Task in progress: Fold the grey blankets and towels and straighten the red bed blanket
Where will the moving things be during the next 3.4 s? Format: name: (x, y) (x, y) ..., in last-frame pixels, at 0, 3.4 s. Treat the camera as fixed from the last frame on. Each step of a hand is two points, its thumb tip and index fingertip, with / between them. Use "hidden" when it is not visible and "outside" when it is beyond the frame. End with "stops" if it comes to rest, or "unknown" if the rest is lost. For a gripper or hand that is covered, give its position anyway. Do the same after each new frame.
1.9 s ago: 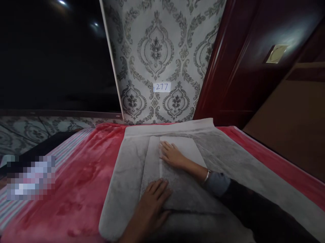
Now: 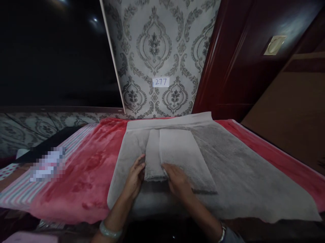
left hand: (146, 163)/(145, 155) (147, 142)/(146, 141)
right hand: (172, 179)/(160, 165) (197, 121)/(195, 118)

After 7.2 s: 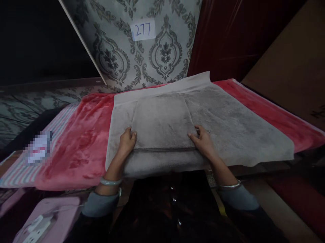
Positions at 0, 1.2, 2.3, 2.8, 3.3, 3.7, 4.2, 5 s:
left hand: (136, 132)/(133, 126) (142, 102)/(138, 106) (136, 102)/(137, 104) (136, 104)/(137, 108) (135, 131)/(135, 134) (132, 134)/(130, 129) (132, 136)/(129, 129) (157, 143)/(160, 137)
right hand: (188, 133)/(191, 127) (179, 101)/(181, 106) (182, 103)/(181, 104) (182, 103)/(181, 106) (193, 134)/(190, 132) (190, 136)/(192, 130) (191, 139)/(192, 131) (177, 146)/(171, 136)

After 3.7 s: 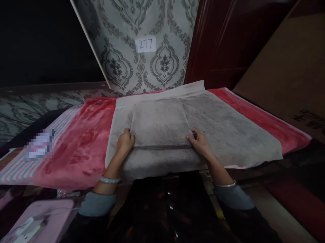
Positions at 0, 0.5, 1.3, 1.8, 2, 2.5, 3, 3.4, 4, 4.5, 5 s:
left hand: (132, 133)/(130, 129) (132, 136)/(129, 129) (156, 141)/(158, 137) (160, 146)/(161, 146) (159, 147)/(161, 149) (159, 147)/(160, 149) (160, 147)/(159, 150) (159, 147)/(161, 149) (159, 148)/(162, 151) (159, 149)/(162, 148) (139, 147)/(140, 138)
right hand: (187, 136)/(188, 131) (187, 138)/(189, 132) (174, 146)/(169, 135) (173, 143)/(169, 137) (172, 137)/(168, 137) (163, 106)/(161, 101) (159, 105)/(158, 102) (160, 102)/(160, 102) (159, 102)/(160, 103) (164, 127)/(160, 118) (183, 145)/(179, 136)

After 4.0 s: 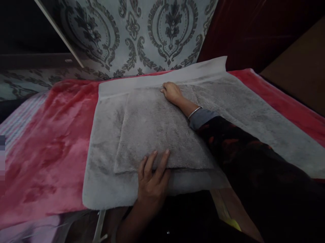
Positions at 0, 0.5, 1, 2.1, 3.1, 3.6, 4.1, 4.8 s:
small folded grey towel: (158, 126) (162, 128) (162, 128) (162, 128) (162, 128) (157, 128) (147, 153) (122, 175)
left hand: (166, 172)/(169, 174) (166, 175)/(170, 173) (135, 169)/(136, 152) (168, 165)/(171, 145) (161, 161)/(171, 148) (167, 189)/(166, 168) (146, 176)/(142, 167) (80, 191)/(82, 177)
right hand: (161, 89)/(162, 90) (172, 136)/(165, 120) (199, 163)/(193, 147) (181, 165)/(178, 145) (181, 157)/(172, 146) (181, 148)/(171, 146) (161, 172)/(152, 166) (153, 121)/(154, 122)

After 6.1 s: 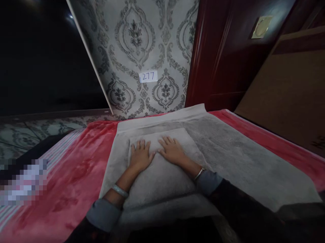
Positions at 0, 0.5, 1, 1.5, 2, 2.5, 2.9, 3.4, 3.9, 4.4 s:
left hand: (153, 150)/(149, 141) (154, 152)/(149, 143) (155, 151)/(151, 141) (158, 184)/(157, 165) (147, 196)/(142, 175) (159, 171)/(162, 156) (148, 143)/(148, 137) (154, 138)/(153, 132) (168, 142)/(165, 136) (137, 141)/(134, 136)
right hand: (157, 148)/(158, 138) (178, 138)/(178, 133) (170, 168)/(170, 155) (172, 180)/(170, 162) (192, 187)/(192, 167) (158, 190)/(153, 171) (160, 191)/(153, 172) (173, 150)/(166, 139) (175, 139)/(172, 134) (175, 138)/(172, 133)

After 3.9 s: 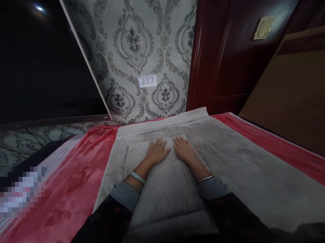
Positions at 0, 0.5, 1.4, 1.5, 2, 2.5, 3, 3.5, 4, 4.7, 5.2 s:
small folded grey towel: (165, 175) (165, 175) (165, 175) (165, 175) (165, 175) (165, 175) (165, 175) (165, 175) (165, 179) (163, 177) (163, 148)
left hand: (168, 148)/(165, 141) (136, 147)/(133, 141) (146, 174)/(143, 159) (140, 177)/(139, 162) (180, 199)/(177, 177) (145, 217)/(143, 188) (129, 203)/(127, 181) (120, 185)/(126, 168) (122, 192)/(135, 173) (131, 177)/(138, 168) unknown
right hand: (175, 144)/(173, 139) (175, 144)/(173, 138) (180, 160)/(176, 150) (180, 160)/(176, 150) (184, 180)/(181, 166) (184, 181)/(181, 167) (188, 179)/(185, 164) (214, 170)/(204, 157) (216, 173)/(199, 159) (196, 161)/(188, 155) (196, 129)/(196, 134)

